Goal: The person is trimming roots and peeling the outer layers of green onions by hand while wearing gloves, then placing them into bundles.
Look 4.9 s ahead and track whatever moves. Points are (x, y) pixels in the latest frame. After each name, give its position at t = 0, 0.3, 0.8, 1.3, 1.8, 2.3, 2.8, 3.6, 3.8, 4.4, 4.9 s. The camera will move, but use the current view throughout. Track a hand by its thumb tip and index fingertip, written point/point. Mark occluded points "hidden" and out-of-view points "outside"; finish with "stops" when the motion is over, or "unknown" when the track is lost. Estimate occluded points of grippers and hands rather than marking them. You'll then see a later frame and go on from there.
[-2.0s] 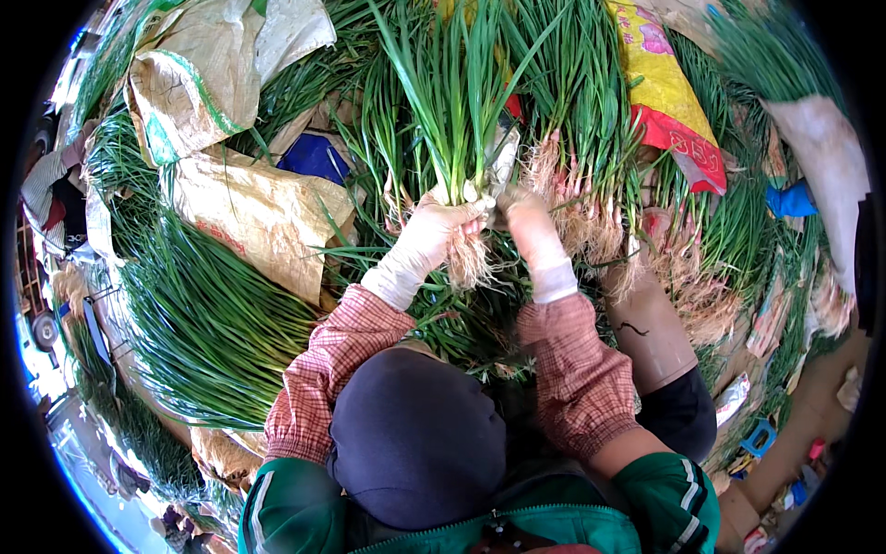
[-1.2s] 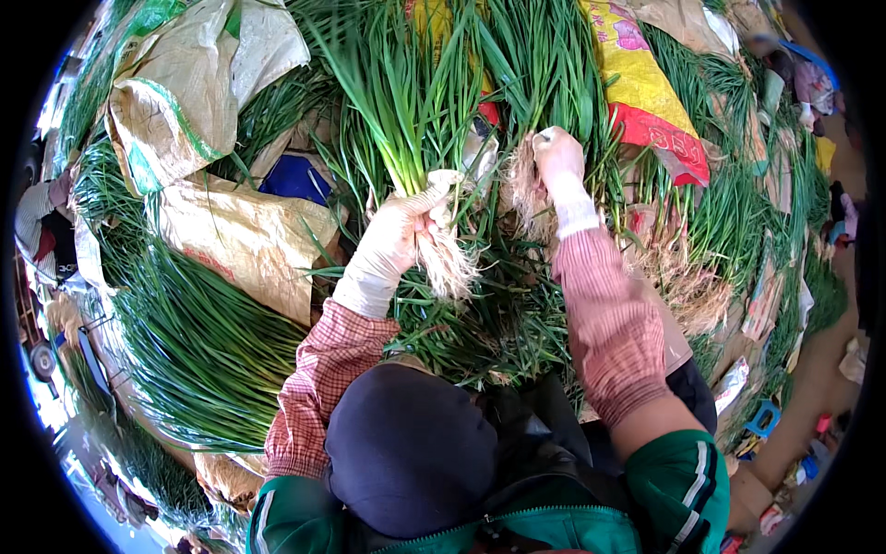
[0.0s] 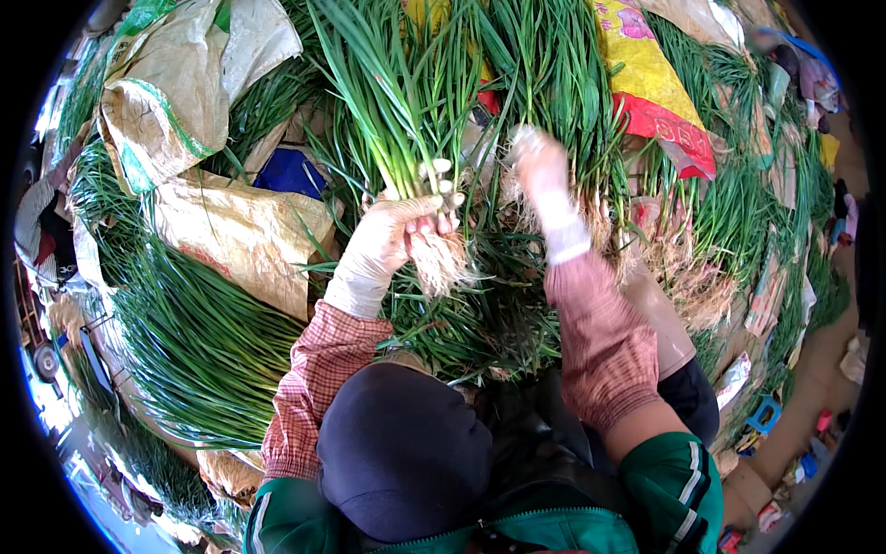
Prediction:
bunch of green onions: (395, 141) (416, 139) (415, 147) (397, 151) (410, 148) (410, 149) (412, 153) (377, 145) (387, 144) (429, 155) (416, 161)
left hand: (435, 195)/(441, 180) (460, 201)/(461, 192) (457, 207)/(454, 203) (442, 203)/(437, 198) (448, 220)/(442, 215) (437, 206)/(442, 193) (444, 220)/(447, 209) (409, 197)/(421, 165) (416, 198)/(432, 175) (464, 219)/(470, 217) (453, 227)/(460, 220)
right hand: (511, 142)/(510, 149) (480, 134)/(490, 138) (465, 165)/(454, 168) (500, 176)/(492, 169) (449, 150)/(460, 146) (539, 185)/(528, 176) (453, 162)/(460, 147) (506, 148)/(515, 150) (551, 154)/(560, 153) (491, 203)/(480, 205) (496, 142)/(466, 149)

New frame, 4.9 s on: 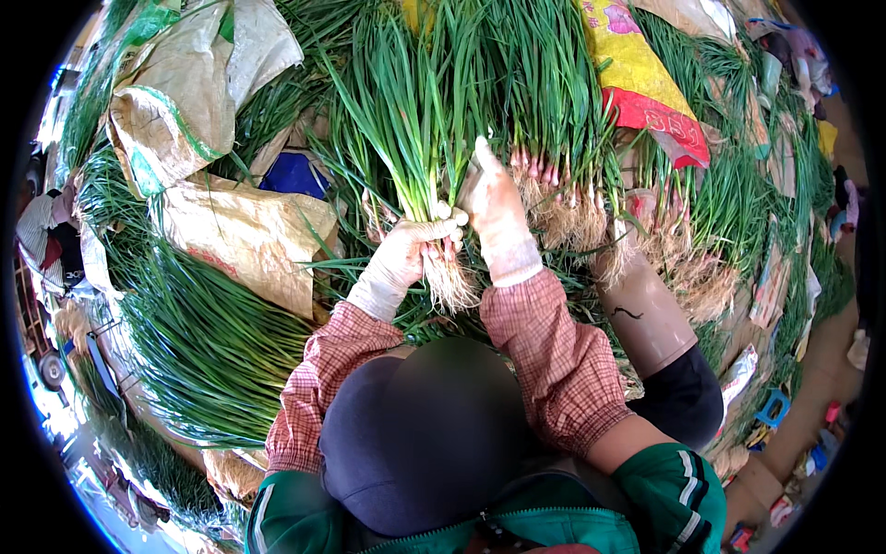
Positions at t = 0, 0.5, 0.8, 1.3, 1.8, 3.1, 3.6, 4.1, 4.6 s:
bunch of green onions: (414, 159) (412, 161) (409, 159) (416, 162) (384, 165) (383, 154) (421, 157) (408, 160) (427, 163)
left hand: (451, 221)/(458, 215) (453, 223)/(455, 223) (447, 226)/(444, 229) (451, 229)/(453, 224) (414, 208)/(427, 191) (412, 192)/(432, 172) (462, 210)/(459, 214) (433, 208)/(448, 189) (460, 220)/(458, 226)
right hand: (490, 139)/(461, 147) (535, 144)/(517, 148) (446, 180)/(439, 190) (470, 182)/(465, 180) (498, 203)/(505, 203) (479, 164)/(482, 164) (468, 210)/(470, 222) (481, 192)/(477, 197) (479, 206)/(478, 220)

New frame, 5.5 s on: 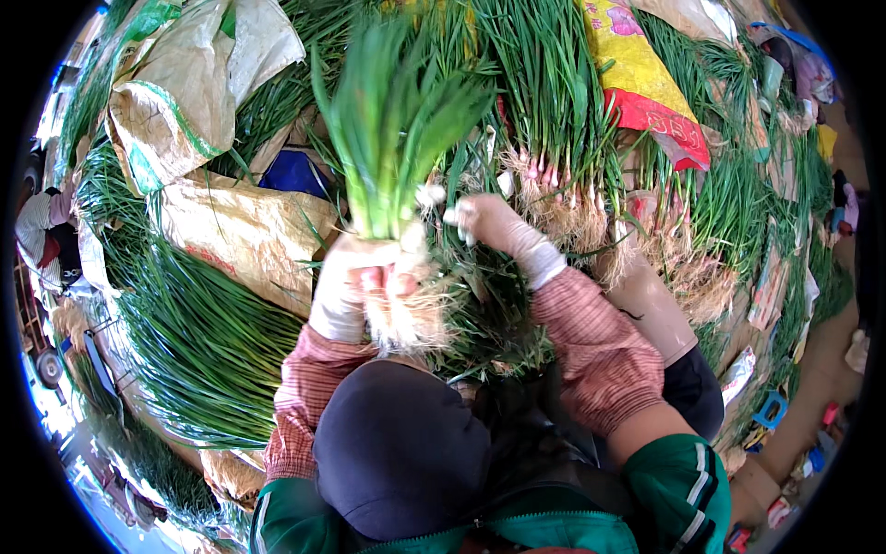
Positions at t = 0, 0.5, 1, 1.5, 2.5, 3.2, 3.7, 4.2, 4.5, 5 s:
bunch of green onions: (379, 173) (336, 148) (422, 166) (395, 167) (407, 166) (403, 170) (413, 167) (389, 161) (390, 155) (412, 165)
left hand: (394, 251)/(414, 228) (372, 202)/(390, 164) (454, 236)/(450, 232) (421, 221)/(431, 201) (437, 223)/(446, 207) (428, 230)/(432, 214) (444, 233)/(453, 215) (426, 227)/(426, 199) (416, 211)/(440, 168) (438, 227)/(449, 205)
right hand: (463, 212)/(468, 209) (503, 160)/(496, 163) (462, 190)/(458, 194) (485, 173)/(487, 142) (494, 198)/(498, 206) (486, 210)/(476, 213) (494, 170)/(503, 174) (490, 251)/(486, 257) (521, 166)/(534, 174) (481, 186)/(456, 188)

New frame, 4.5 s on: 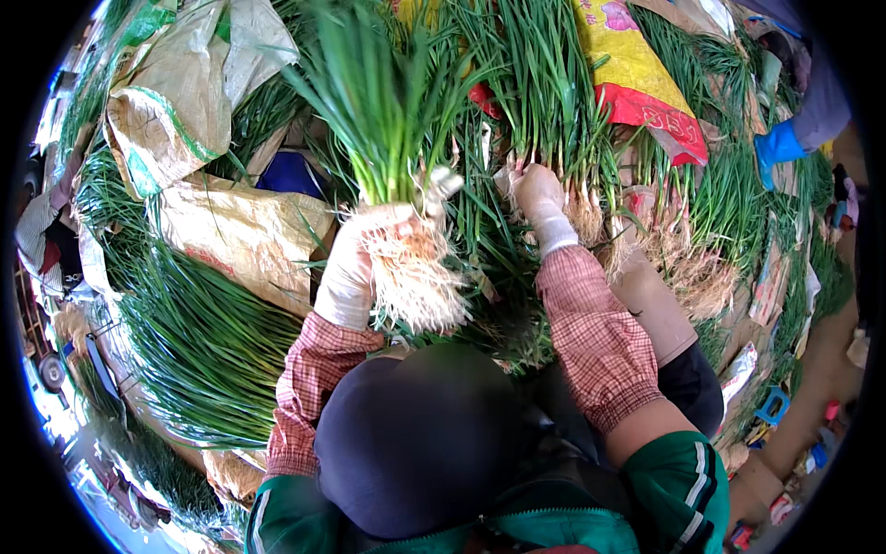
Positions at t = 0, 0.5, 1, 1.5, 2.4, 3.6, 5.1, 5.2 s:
bunch of green onions: (382, 155) (405, 165) (379, 161) (386, 165) (379, 166) (404, 166) (424, 166) (413, 169)
left hand: (408, 210)/(433, 166) (433, 226)/(444, 204) (411, 211)/(417, 186) (412, 217)/(419, 190) (411, 231)/(415, 193) (432, 220)/(447, 204) (437, 235)/(455, 214) (427, 237)/(444, 214)
right hand: (517, 164)/(530, 171) (476, 184)/(451, 186) (451, 190)/(443, 187) (483, 164)/(468, 164) (466, 184)/(476, 197) (493, 181)/(481, 178) (468, 187)/(462, 192) (460, 201)/(450, 206)

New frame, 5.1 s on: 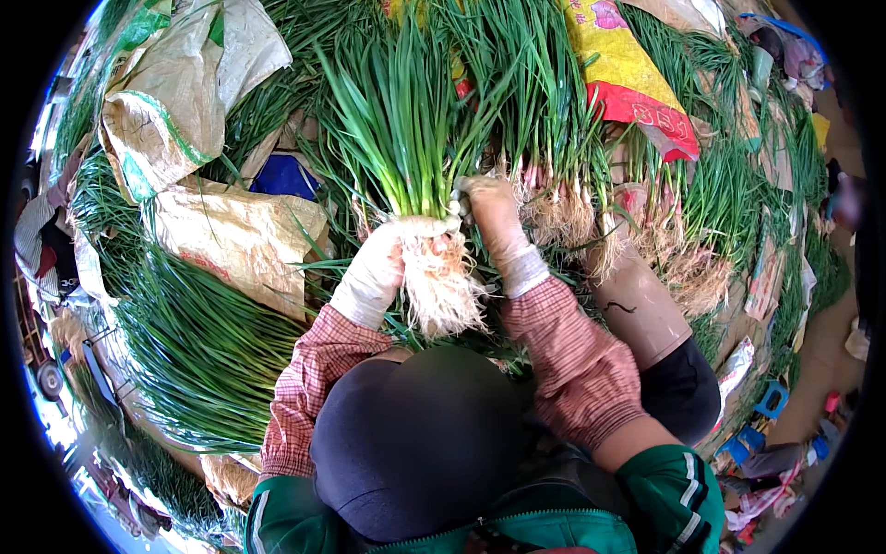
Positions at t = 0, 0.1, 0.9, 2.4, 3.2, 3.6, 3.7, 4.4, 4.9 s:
bunch of green onions: (414, 166) (402, 169) (403, 169) (407, 168) (365, 171) (399, 176) (402, 176) (403, 174) (419, 174)
left hand: (428, 234)/(445, 213) (418, 237)/(435, 213) (431, 229)/(442, 218) (430, 221)/(447, 190) (384, 233)/(409, 188) (434, 237)/(443, 211) (433, 239)/(441, 212) (427, 226)/(445, 204) (448, 235)/(457, 214)
right hand: (459, 187)/(453, 191) (451, 201)/(441, 206) (443, 185)/(442, 197) (525, 147)/(540, 152) (462, 202)/(457, 213) (457, 178)/(453, 184) (462, 193)/(455, 193) (483, 202)/(491, 211) (469, 192)/(460, 200)

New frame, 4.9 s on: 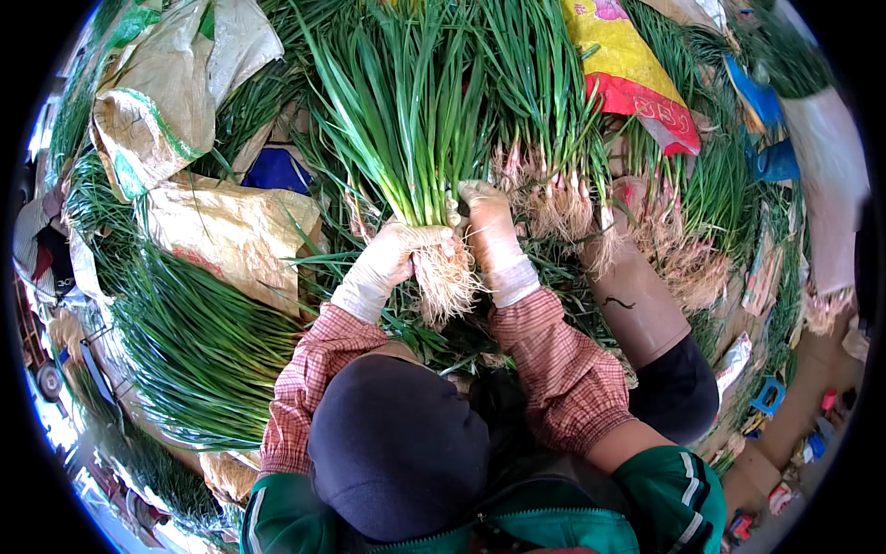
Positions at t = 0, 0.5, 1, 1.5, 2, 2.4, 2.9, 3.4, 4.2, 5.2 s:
bunch of green onions: (415, 166) (386, 166) (389, 167) (398, 169) (366, 154) (389, 162) (367, 166) (319, 161) (381, 169) (381, 169)
left hand: (444, 229)/(453, 207) (397, 217)/(425, 191) (403, 210)/(427, 191) (421, 225)/(434, 207) (362, 203)/(403, 172) (401, 213)/(426, 200) (361, 219)/(396, 177) (317, 223)/(363, 160) (380, 215)/(415, 191) (390, 220)/(413, 204)
right hand: (466, 185)/(457, 192) (513, 152)/(518, 156) (463, 200)/(463, 217) (451, 174)/(445, 181) (496, 165)/(498, 171) (458, 196)/(455, 196) (444, 174)/(431, 174) (502, 158)/(505, 159) (501, 147)/(507, 147) (440, 168)/(439, 177)

